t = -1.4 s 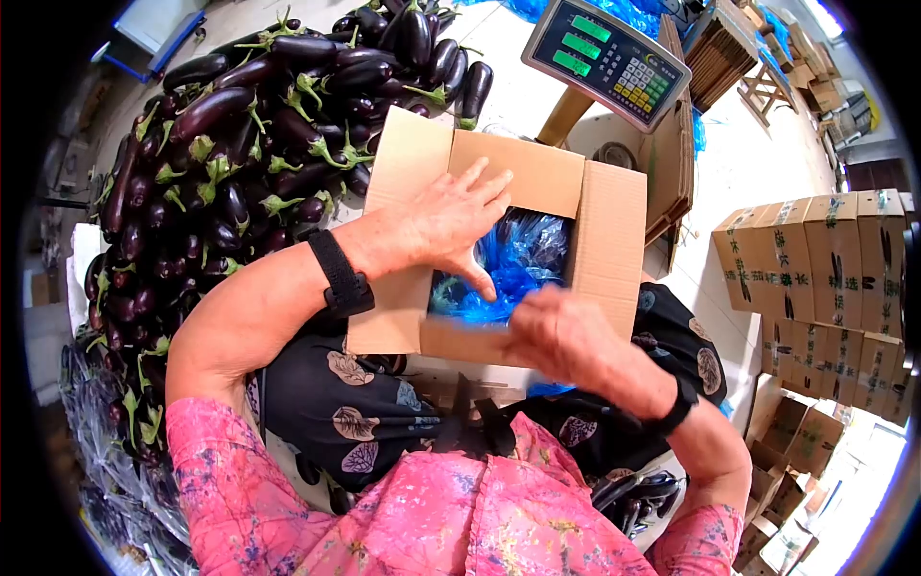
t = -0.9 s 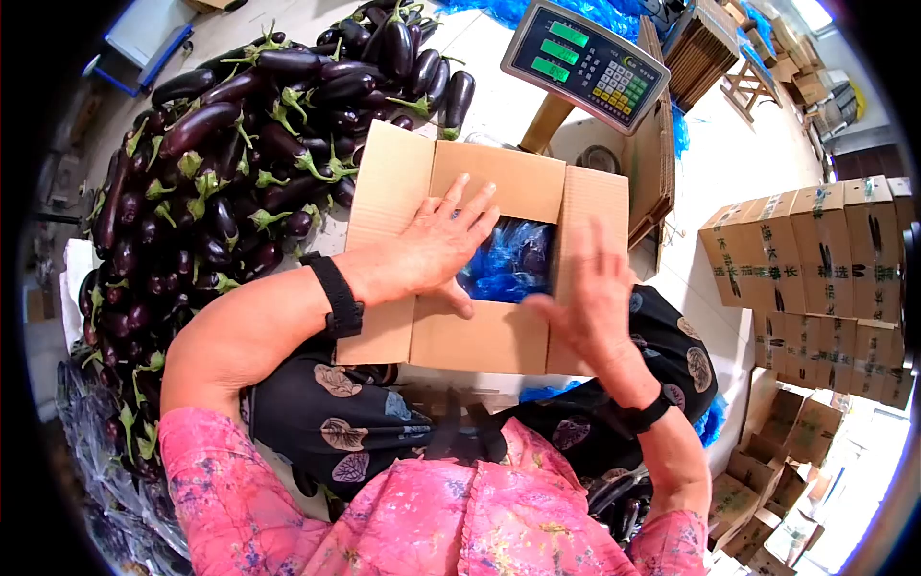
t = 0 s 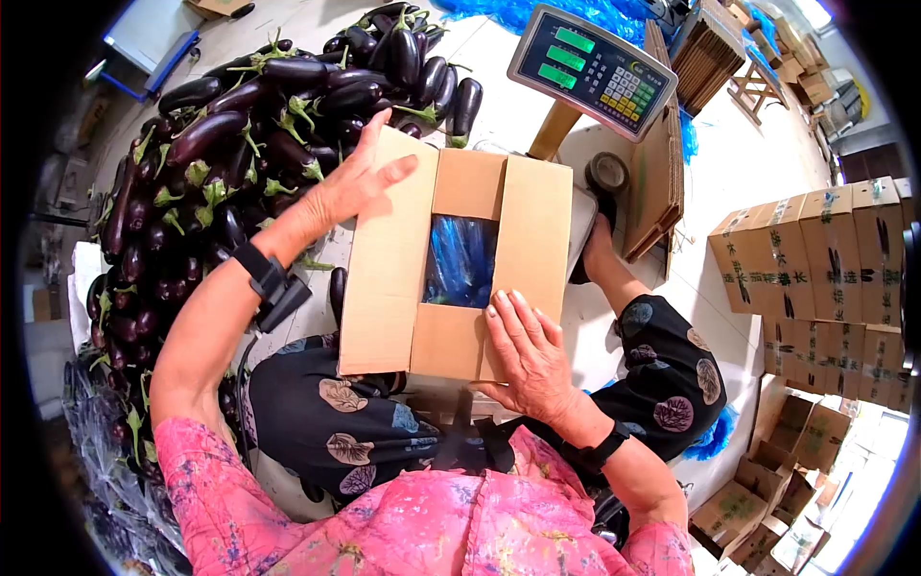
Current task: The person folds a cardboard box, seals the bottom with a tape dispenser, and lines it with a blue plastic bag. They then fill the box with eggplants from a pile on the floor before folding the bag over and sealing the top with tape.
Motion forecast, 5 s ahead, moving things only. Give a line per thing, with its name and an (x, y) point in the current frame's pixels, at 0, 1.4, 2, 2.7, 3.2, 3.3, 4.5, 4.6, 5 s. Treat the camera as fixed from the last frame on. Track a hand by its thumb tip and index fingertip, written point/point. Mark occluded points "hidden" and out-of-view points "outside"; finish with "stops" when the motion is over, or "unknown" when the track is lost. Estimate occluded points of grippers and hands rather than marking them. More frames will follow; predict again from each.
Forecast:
cardboard box: (460, 259) (488, 259) (470, 262) (489, 268) (483, 289) (483, 292) (496, 268) stops
yellow tape dispenser: hidden (647, 336) (632, 338) (702, 292) (501, 213) (496, 222) (512, 208) (526, 209) (514, 212)
left hand: (413, 153)/(399, 116) (517, 180)/(520, 144) (512, 168)/(523, 139) (517, 172)/(517, 144) (507, 170)/(510, 142) (504, 169)/(509, 141) (430, 208)/(452, 217) (432, 207)/(448, 222) (438, 204)/(442, 220)
right hand: (480, 389)/(495, 311) (561, 416)/(573, 345) (646, 353)/(653, 334) (715, 312)/(692, 282) (502, 259)/(513, 193) (502, 267)/(509, 199) (493, 262)/(512, 193) (495, 262)/(521, 193) (499, 264)/(513, 190)

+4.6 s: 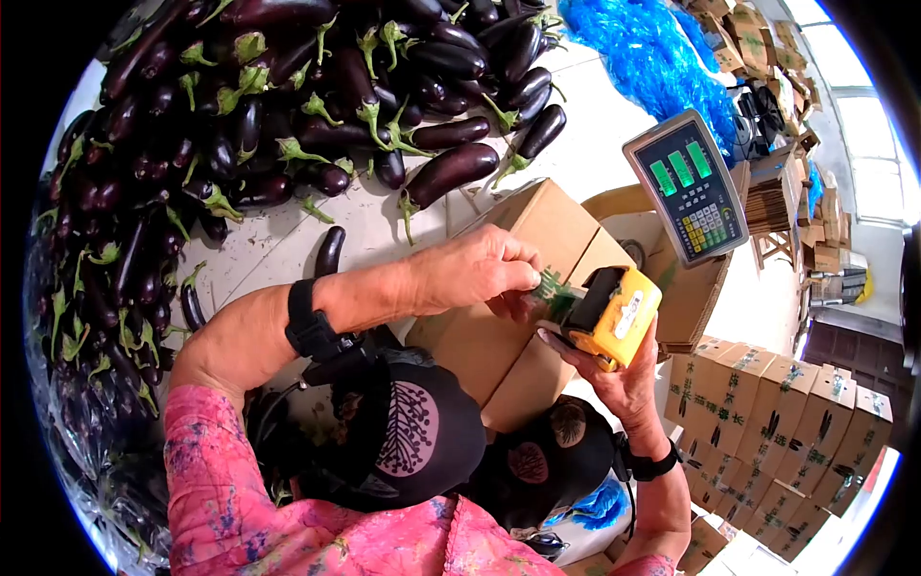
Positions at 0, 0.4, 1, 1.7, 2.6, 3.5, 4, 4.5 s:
cardboard box: (507, 324) (507, 324) (507, 324) (507, 324) (507, 324) (508, 314) (490, 308) (492, 292)
yellow tape dispenser: (609, 315) (596, 311) (568, 320) (548, 315) (553, 316) (611, 371) (583, 361) (583, 318)
left hand: (538, 275)/(541, 294) (542, 272)/(533, 285) (400, 209)/(395, 226) (452, 253)/(443, 251) (532, 197)/(540, 180) (592, 267)/(622, 237) (504, 271)/(505, 279) (476, 210)/(479, 226)
right hand: (560, 351)/(610, 296) (560, 351)/(607, 292) (572, 362)/(601, 307) (559, 353)/(587, 302) (571, 356)/(593, 301) (609, 390)/(633, 362) (581, 376)/(601, 347) (598, 352)/(623, 328)

